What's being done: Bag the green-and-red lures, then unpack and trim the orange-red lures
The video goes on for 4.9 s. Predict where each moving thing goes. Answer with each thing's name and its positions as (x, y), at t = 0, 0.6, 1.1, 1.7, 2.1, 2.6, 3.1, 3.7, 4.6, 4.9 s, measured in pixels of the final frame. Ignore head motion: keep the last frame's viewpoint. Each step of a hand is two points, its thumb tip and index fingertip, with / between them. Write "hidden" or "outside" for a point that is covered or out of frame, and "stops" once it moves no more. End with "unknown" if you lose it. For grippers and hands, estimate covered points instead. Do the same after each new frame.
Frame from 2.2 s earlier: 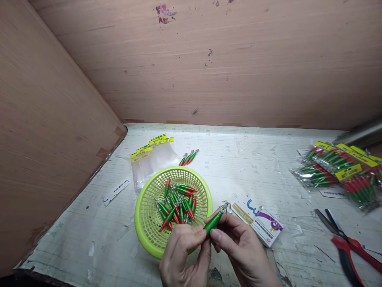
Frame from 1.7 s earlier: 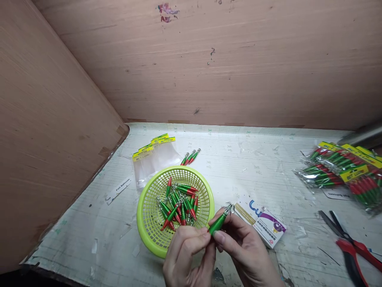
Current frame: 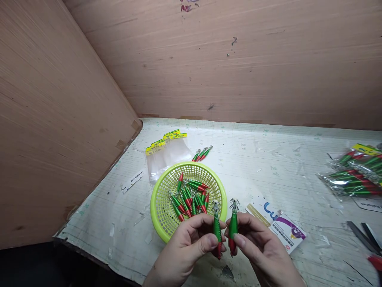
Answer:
green-and-red squid lure: (233, 230) (231, 230) (212, 215) (217, 210) (220, 157) (217, 159) stops
green-and-red squid lure: (217, 231) (210, 225) (197, 233) hidden hidden hidden hidden hidden hidden hidden
left hand: (220, 240)/(225, 230) (209, 224)/(214, 216) (196, 232)/(207, 225) (199, 223)/(206, 214) (161, 193)/(163, 189) (191, 191)/(195, 194) (194, 199)/(193, 204) (205, 204)/(204, 204) (211, 200)/(206, 199) (211, 205)/(208, 204)
right hand: (234, 233)/(230, 230) (234, 232)/(228, 229) (211, 219)/(209, 216) (216, 215)/(220, 217) (216, 161)/(222, 162) (241, 192)/(245, 196) (274, 215)/(276, 218) (272, 215)/(274, 218) (274, 216)/(276, 221) (274, 216)/(276, 222)

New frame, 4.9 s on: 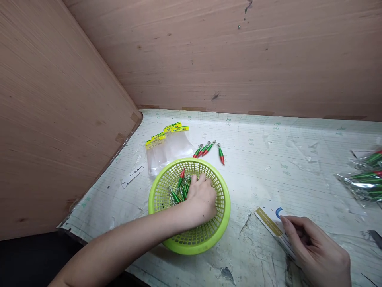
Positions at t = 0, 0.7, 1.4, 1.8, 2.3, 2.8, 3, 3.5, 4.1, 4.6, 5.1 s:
lime-green plastic basket: (190, 206) (190, 206) (190, 206) (190, 206) (190, 206) (190, 206) (190, 206) (190, 206) (188, 207) (132, 162) (130, 153)
green-and-red squid lure: hidden (202, 212) (179, 206) (180, 216) (182, 223) (204, 224) (215, 225) (221, 226) (222, 223) (237, 220) (250, 223)
left hand: (212, 205)/(209, 204) (208, 207)/(207, 208) (168, 210)/(167, 206) (164, 223)/(163, 216) (165, 229)/(163, 222) (189, 236)/(186, 242) (204, 239)/(204, 249) (212, 240)/(209, 235) (161, 203)/(154, 200) (115, 175)/(117, 183) unknown
right hand: (283, 222)/(284, 227) (285, 224)/(284, 227) (282, 227)/(282, 229) (230, 233)/(227, 223) (213, 229)/(213, 223) (202, 234)/(198, 222) (211, 236)/(208, 223) (213, 237)/(220, 232) (228, 223)/(214, 218) (244, 219)/(228, 215) (257, 228)/(243, 221)

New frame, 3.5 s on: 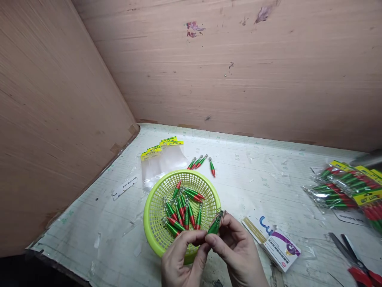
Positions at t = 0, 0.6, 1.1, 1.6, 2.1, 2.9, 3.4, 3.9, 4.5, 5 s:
lime-green plastic basket: (183, 216) (183, 217) (132, 171) (133, 162) (136, 149) (136, 149) (124, 150) (182, 195) (237, 238) (235, 242)
green-and-red squid lure: (214, 227) (216, 223) (227, 220) (238, 222) (254, 221) (252, 221) (261, 216) (269, 211) (265, 215) (277, 220)
left hand: (207, 240)/(204, 237) (158, 211)/(149, 210) (112, 184)/(113, 192) unknown
right hand: (209, 234)/(214, 233) (220, 222)/(209, 221) (233, 217)/(220, 217) (242, 224)/(232, 222) (253, 226)/(251, 225) (256, 220)/(246, 220) unknown

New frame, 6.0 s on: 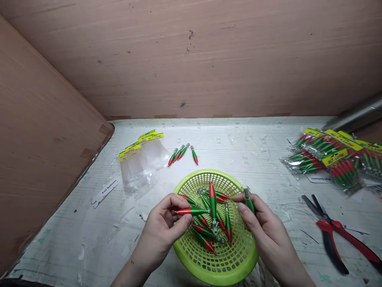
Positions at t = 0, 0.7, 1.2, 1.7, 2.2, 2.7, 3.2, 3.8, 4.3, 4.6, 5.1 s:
green-and-red squid lure: (250, 205) (254, 213) (254, 214) (248, 225) (233, 208) (227, 213) (228, 216) (237, 225) (237, 227) (237, 230) (232, 227)
green-and-red squid lure: (192, 211) (183, 209) (189, 203) (194, 211) (190, 206) (191, 218) (188, 217) (189, 224) (189, 222) (189, 221) (186, 215)
green-and-red squid lure: (213, 203) (227, 215) (223, 206) (215, 215) (215, 206) (211, 212) (211, 215) (213, 217) (213, 218) (211, 219) (204, 214)
left hand: (192, 214)/(186, 212) (180, 216)/(177, 214) (192, 212)/(195, 208) (213, 216)/(209, 209) (201, 209)/(208, 206) (209, 217)/(208, 209) (206, 219)/(203, 214) (205, 220)/(204, 218) (206, 221)/(203, 218) (205, 221)/(202, 218) (202, 219)/(202, 215)
right hand: (238, 203)/(231, 199) (233, 214)/(228, 210) (229, 214)/(232, 210) (219, 224)/(229, 227) (221, 214)/(221, 218) (217, 217)/(213, 222) (216, 226)/(217, 223) (212, 230)/(226, 236) (209, 229)/(224, 238) (210, 230)/(224, 241) (211, 234)/(219, 224)

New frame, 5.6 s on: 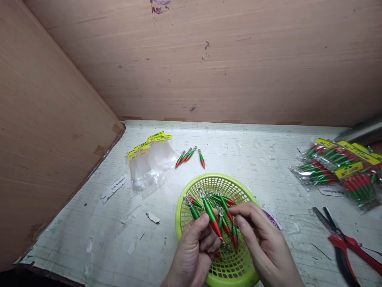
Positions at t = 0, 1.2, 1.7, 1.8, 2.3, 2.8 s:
green-and-red squid lure: (211, 216) (226, 228) (224, 226) (222, 222) (220, 223) (219, 225)
left hand: (207, 213)/(216, 215) (233, 236)/(232, 220) (230, 230)/(227, 224) (228, 228)/(223, 225) (226, 230)/(215, 232) (231, 234)/(216, 238)
right hand: (237, 223)/(228, 215) (232, 233)/(229, 228) (226, 236)/(222, 236) (223, 237)/(222, 243) (224, 246)/(215, 248) (226, 246)/(212, 249)

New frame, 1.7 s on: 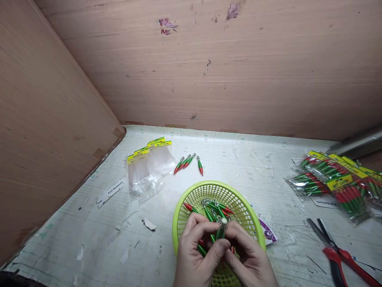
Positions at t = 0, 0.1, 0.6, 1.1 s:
left hand: (227, 237)/(224, 232) (225, 235)/(220, 232) (223, 237)/(213, 239) (228, 241)/(213, 245)
right hand: (223, 243)/(219, 244) (220, 244)/(219, 251) (221, 253)/(212, 256) (223, 253)/(208, 256)

